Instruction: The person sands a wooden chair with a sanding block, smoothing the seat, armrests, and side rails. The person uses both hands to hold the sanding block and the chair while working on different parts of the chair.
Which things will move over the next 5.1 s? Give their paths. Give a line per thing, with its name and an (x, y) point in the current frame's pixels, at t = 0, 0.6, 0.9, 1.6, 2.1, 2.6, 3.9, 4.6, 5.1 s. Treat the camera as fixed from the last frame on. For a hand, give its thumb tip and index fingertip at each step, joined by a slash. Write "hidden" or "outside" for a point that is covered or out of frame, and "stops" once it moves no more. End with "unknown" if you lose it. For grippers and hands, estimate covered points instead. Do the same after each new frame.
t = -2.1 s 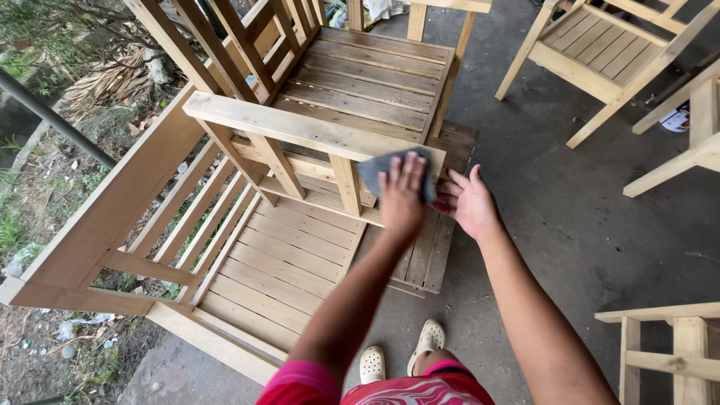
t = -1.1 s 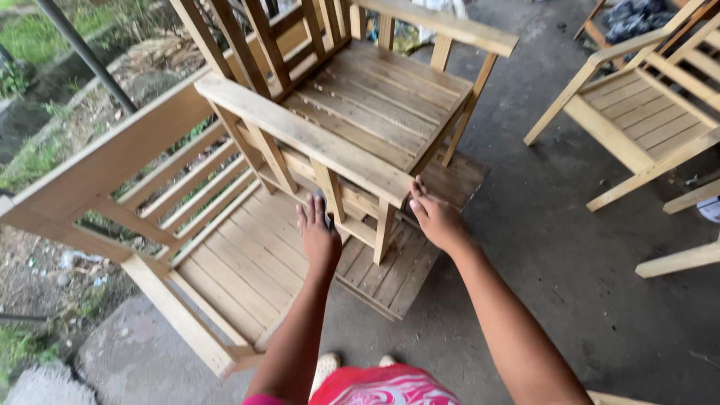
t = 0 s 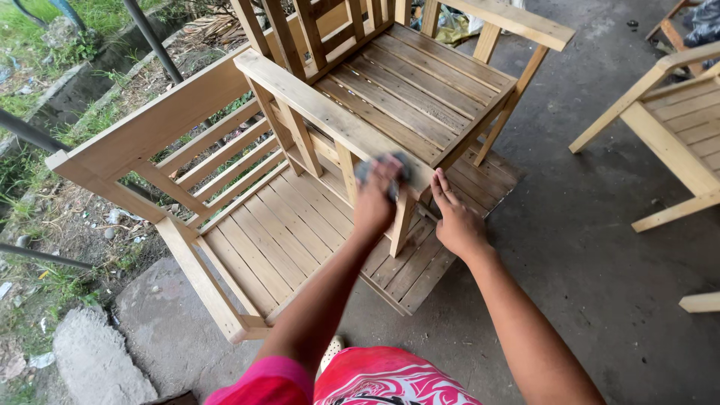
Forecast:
dark gray sandpaper sheet: (380, 173) (342, 142) (397, 189) (356, 165) (345, 163) (339, 154) (354, 152) (286, 112) (282, 109)
left hand: (395, 189)/(399, 161) (360, 150)/(362, 129) (407, 211)/(420, 177) (366, 184)/(379, 159) (358, 177)/(367, 154) (349, 166)/(363, 146) (371, 164)/(381, 139) (315, 118)/(319, 105) (305, 114)/(312, 97)
right hand: (445, 222)/(436, 173) (442, 214)/(436, 176) (444, 186)/(438, 173) (419, 173)/(428, 174) (392, 158)/(402, 150) (388, 156)/(398, 149) (391, 158)/(398, 147) stops

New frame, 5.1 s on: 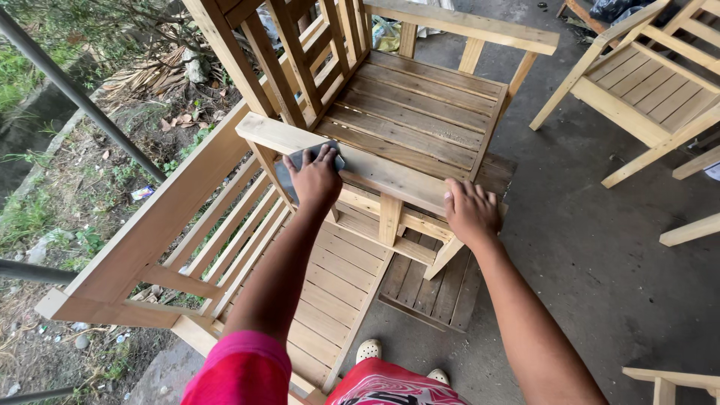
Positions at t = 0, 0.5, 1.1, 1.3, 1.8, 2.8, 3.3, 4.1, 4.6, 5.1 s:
dark gray sandpaper sheet: (309, 166) (307, 169) (363, 192) (323, 171) (299, 165) (260, 149) (249, 142) (289, 151) (265, 144) (267, 137)
left hand: (337, 166)/(338, 147) (338, 168)/(336, 151) (383, 199)/(379, 172) (337, 180)/(342, 159) (315, 171)/(316, 150) (276, 145)/(280, 132) (274, 141)/(279, 126) (303, 150)/(306, 142) (288, 140)/(290, 133) (302, 137)/(299, 126)
right hand: (449, 195)/(451, 181) (450, 194)/(451, 182) (450, 194)/(452, 182) (451, 197)/(452, 184) (405, 174)/(411, 174) stops

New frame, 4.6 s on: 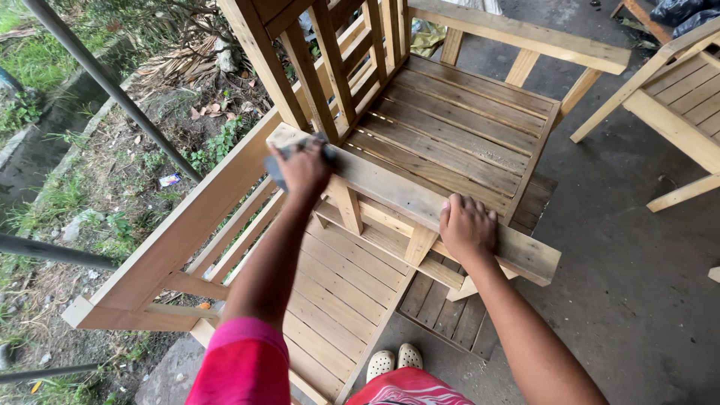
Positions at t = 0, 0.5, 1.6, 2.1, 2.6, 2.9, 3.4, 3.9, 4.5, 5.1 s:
dark gray sandpaper sheet: (298, 159) (300, 150) (343, 155) (336, 149) (345, 147) (376, 171) (367, 163) (376, 171) (415, 190) (458, 211)
left hand: (322, 157)/(325, 147) (336, 152)/(334, 139) (355, 169)/(364, 154) (340, 168)/(357, 142) (355, 156)/(352, 150) (372, 171)/(382, 159) (370, 165)/(375, 159) (377, 174)/(390, 165) (414, 200)/(435, 188) (469, 227)/(493, 210)
right hand: (447, 207)/(454, 208) (446, 206)/(455, 207) (447, 205)/(455, 208) (448, 207)/(455, 209) (448, 204)/(455, 205) (449, 206)/(456, 206) (449, 205)/(457, 207) (451, 206)/(458, 207) (500, 200)/(503, 196) (537, 231)/(537, 236)

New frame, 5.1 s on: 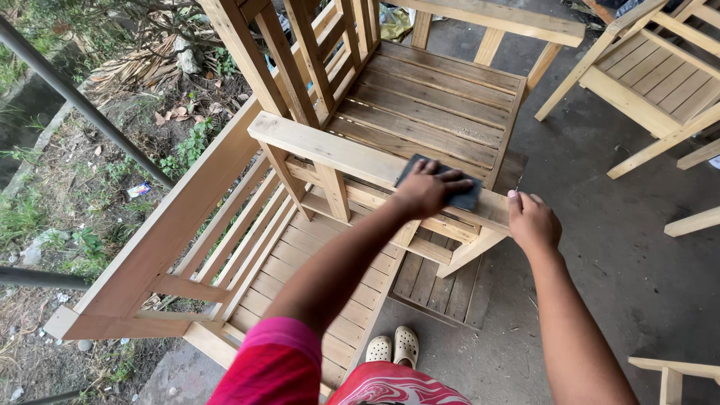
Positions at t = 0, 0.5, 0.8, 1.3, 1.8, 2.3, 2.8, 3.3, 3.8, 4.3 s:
dark gray sandpaper sheet: (441, 183) (433, 181) (410, 176) (514, 213) (482, 198) (475, 193) (509, 220) (510, 216) (516, 206) (516, 205)
left hand: (453, 197)/(474, 179) (445, 202)/(463, 178) (413, 181)/(425, 164) (525, 228)/(541, 203) (494, 214)/(504, 192) (489, 210)/(492, 188) (539, 241)/(552, 204) (539, 245)/(547, 207) (546, 247)/(546, 204) (545, 244)/(545, 200)
right hand: (515, 194)/(515, 200) (513, 193)/(513, 202) (516, 193)/(516, 201) (565, 204)/(544, 199) (566, 217)/(535, 218) (569, 216)/(533, 220) (568, 222)/(528, 214) (567, 219)/(528, 209) (560, 222)/(524, 212) (562, 225)/(531, 218)

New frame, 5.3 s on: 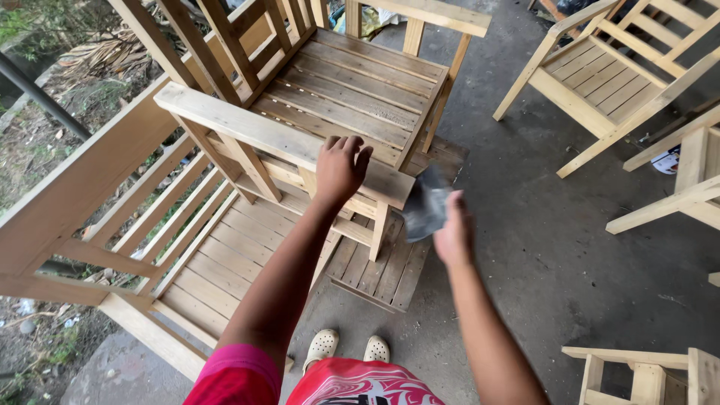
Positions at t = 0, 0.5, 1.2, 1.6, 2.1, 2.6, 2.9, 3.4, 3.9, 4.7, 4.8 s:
dark gray sandpaper sheet: (426, 204) (420, 198) (419, 192) (420, 199) (420, 195) (415, 181) (419, 198) (419, 202) (421, 190) (415, 213) (414, 212)
left hand: (370, 150)/(362, 147) (367, 160)/(360, 161) stops
right hand: (461, 195)/(441, 188) (416, 198)/(416, 190) (430, 185)/(420, 184) (431, 188)/(420, 193) (427, 179)/(418, 194) (422, 173)/(422, 200) (432, 197)/(422, 190) (431, 200)/(415, 187) (431, 191)/(416, 180) (437, 208)/(420, 191) (437, 207)/(420, 190)

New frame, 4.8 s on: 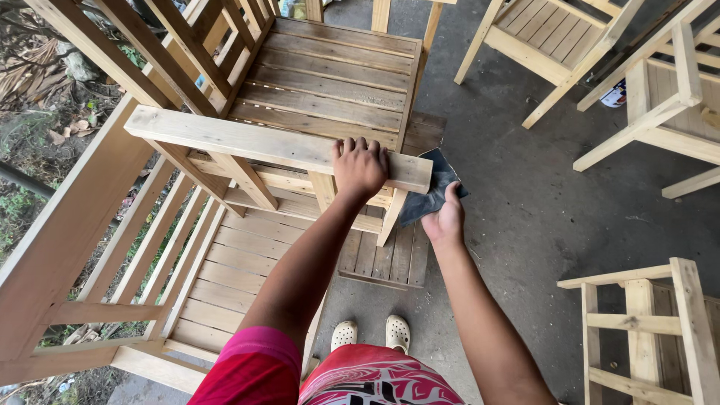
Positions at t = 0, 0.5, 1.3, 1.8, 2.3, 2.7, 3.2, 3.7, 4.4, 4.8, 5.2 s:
dark gray sandpaper sheet: (433, 189) (431, 198) (439, 168) (438, 177) (435, 191) (435, 198) (439, 156) (435, 155) (435, 210) (437, 162) (431, 187)
left hand: (383, 148)/(373, 149) (382, 149)/(373, 151) (383, 150)/(373, 152) (384, 150)/(372, 152) (384, 150)/(372, 152) (383, 150)/(373, 151) (382, 151)/(371, 152) (382, 149)/(373, 151) (382, 150)/(371, 149) (382, 173)/(377, 145) (382, 177)/(376, 149)
right hand: (457, 180)/(435, 166) (453, 186)/(436, 174) (436, 168)/(424, 171) (427, 180)/(425, 179) (444, 188)/(429, 181) (463, 192)/(446, 185) (435, 157)/(425, 180) (435, 162)/(421, 173) (444, 199)/(434, 217) (448, 153)/(430, 160) (424, 185)/(413, 194)

